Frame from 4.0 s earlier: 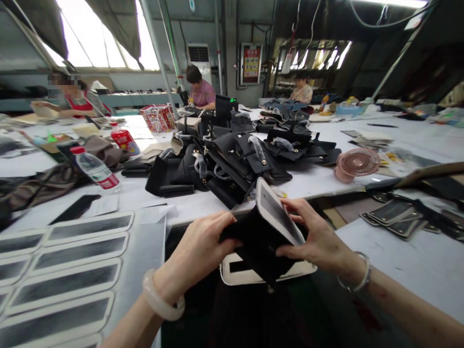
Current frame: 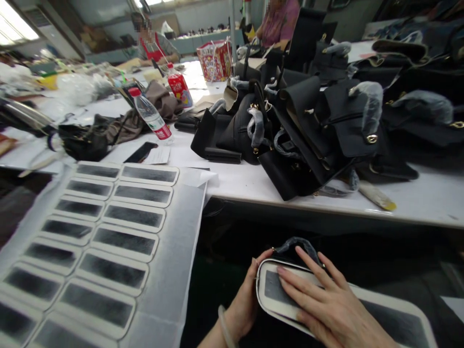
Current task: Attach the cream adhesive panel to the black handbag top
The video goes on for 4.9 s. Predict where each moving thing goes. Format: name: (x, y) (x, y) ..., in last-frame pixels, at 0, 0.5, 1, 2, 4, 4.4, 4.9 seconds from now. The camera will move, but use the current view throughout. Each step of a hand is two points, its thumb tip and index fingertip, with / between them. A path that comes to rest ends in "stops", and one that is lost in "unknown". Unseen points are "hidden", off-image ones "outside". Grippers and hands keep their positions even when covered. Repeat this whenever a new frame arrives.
cream adhesive panel with dark center: (337, 309) (344, 307) (347, 305) (350, 308) (358, 315) (328, 293) (342, 303)
black handbag with wrapped handle: (312, 295) (320, 317) (319, 318) (325, 322) (346, 294) (323, 278) (332, 275)
left hand: (253, 258)/(271, 250) (254, 262)/(271, 252) (257, 260)/(271, 253) (260, 266)/(268, 263) (315, 296)/(327, 264) (379, 345)/(435, 330) (375, 338)/(404, 341)
right hand: (299, 304)/(276, 278) (303, 294)/(276, 272) (306, 295)/(277, 272) (308, 296)/(279, 270) (401, 314)/(388, 294) (397, 303)/(349, 296) (390, 281)/(347, 280)

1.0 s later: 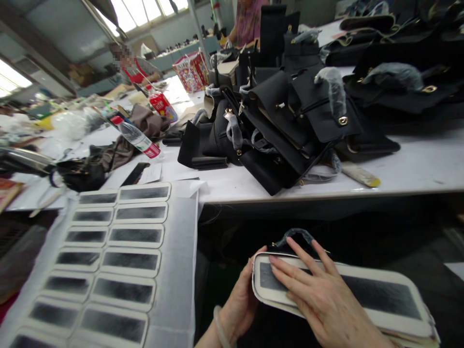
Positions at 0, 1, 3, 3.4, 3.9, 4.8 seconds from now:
cream adhesive panel with dark center: (337, 288) (339, 290) (339, 296) (321, 279) (336, 286) (339, 292)
black handbag with wrapped handle: (312, 304) (316, 308) (327, 277) (315, 265) (324, 261) (326, 267)
left hand: (251, 258)/(266, 249) (251, 264)/(261, 260) (303, 284)/(310, 251) (371, 322)/(417, 299) (368, 315)/(397, 314) (418, 336)/(424, 315)
right hand: (299, 284)/(269, 266) (300, 285)/(269, 264) (375, 289)/(362, 271) (393, 279)/(348, 278) (383, 258)/(342, 263) (389, 264)/(367, 274)

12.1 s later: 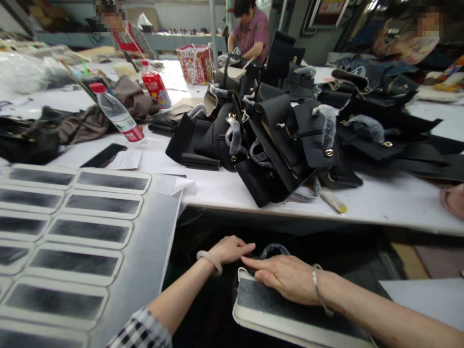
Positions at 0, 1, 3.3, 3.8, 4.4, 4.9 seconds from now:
cream adhesive panel with dark center: (299, 315) (310, 308) (293, 300) (300, 304) (288, 300) (292, 309)
black handbag with wrapped handle: (286, 295) (300, 278) (290, 312) (300, 318) outside outside
left hand: (257, 246)/(251, 259) (281, 278)/(274, 283) (348, 341)/(341, 338) (337, 327)/(333, 333) (341, 331)/(339, 333) (334, 328)/(343, 334)
right hand: (256, 274)/(241, 260) (338, 294)/(312, 274) unknown

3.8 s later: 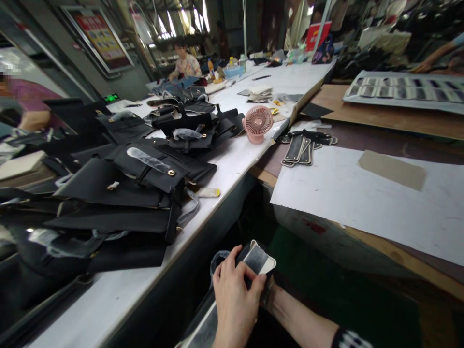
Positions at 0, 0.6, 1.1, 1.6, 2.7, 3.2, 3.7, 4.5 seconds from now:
cream adhesive panel with dark center: (231, 298) (225, 306) (224, 315) (226, 308) (228, 306) (231, 299) (226, 309) (237, 285)
black handbag with wrapped handle: (236, 309) (255, 319) (247, 335) (234, 337) (234, 332) (236, 318) (230, 330) (220, 283)
yellow scraper tool with white handle: (208, 192) (208, 192) (208, 192) (208, 192) (208, 192) (208, 192) (208, 192) (273, 200)
left hand: (255, 276)/(256, 283) (256, 276)/(254, 281) (249, 284)/(253, 280) (234, 318)/(240, 323) unknown

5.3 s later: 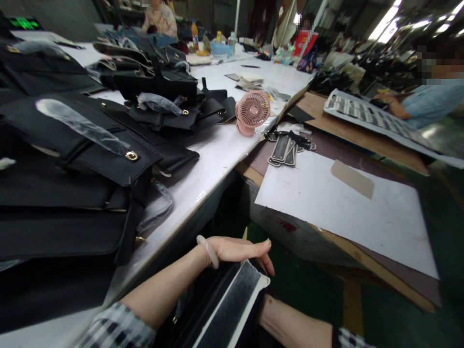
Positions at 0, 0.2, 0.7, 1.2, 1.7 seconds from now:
yellow scraper tool with white handle: (259, 241) (257, 254) (291, 291) (282, 296) (277, 300)
left hand: (270, 239)/(275, 281) (276, 256)/(274, 278) (270, 297)/(276, 271) (268, 286)/(274, 258) (261, 281)/(273, 249)

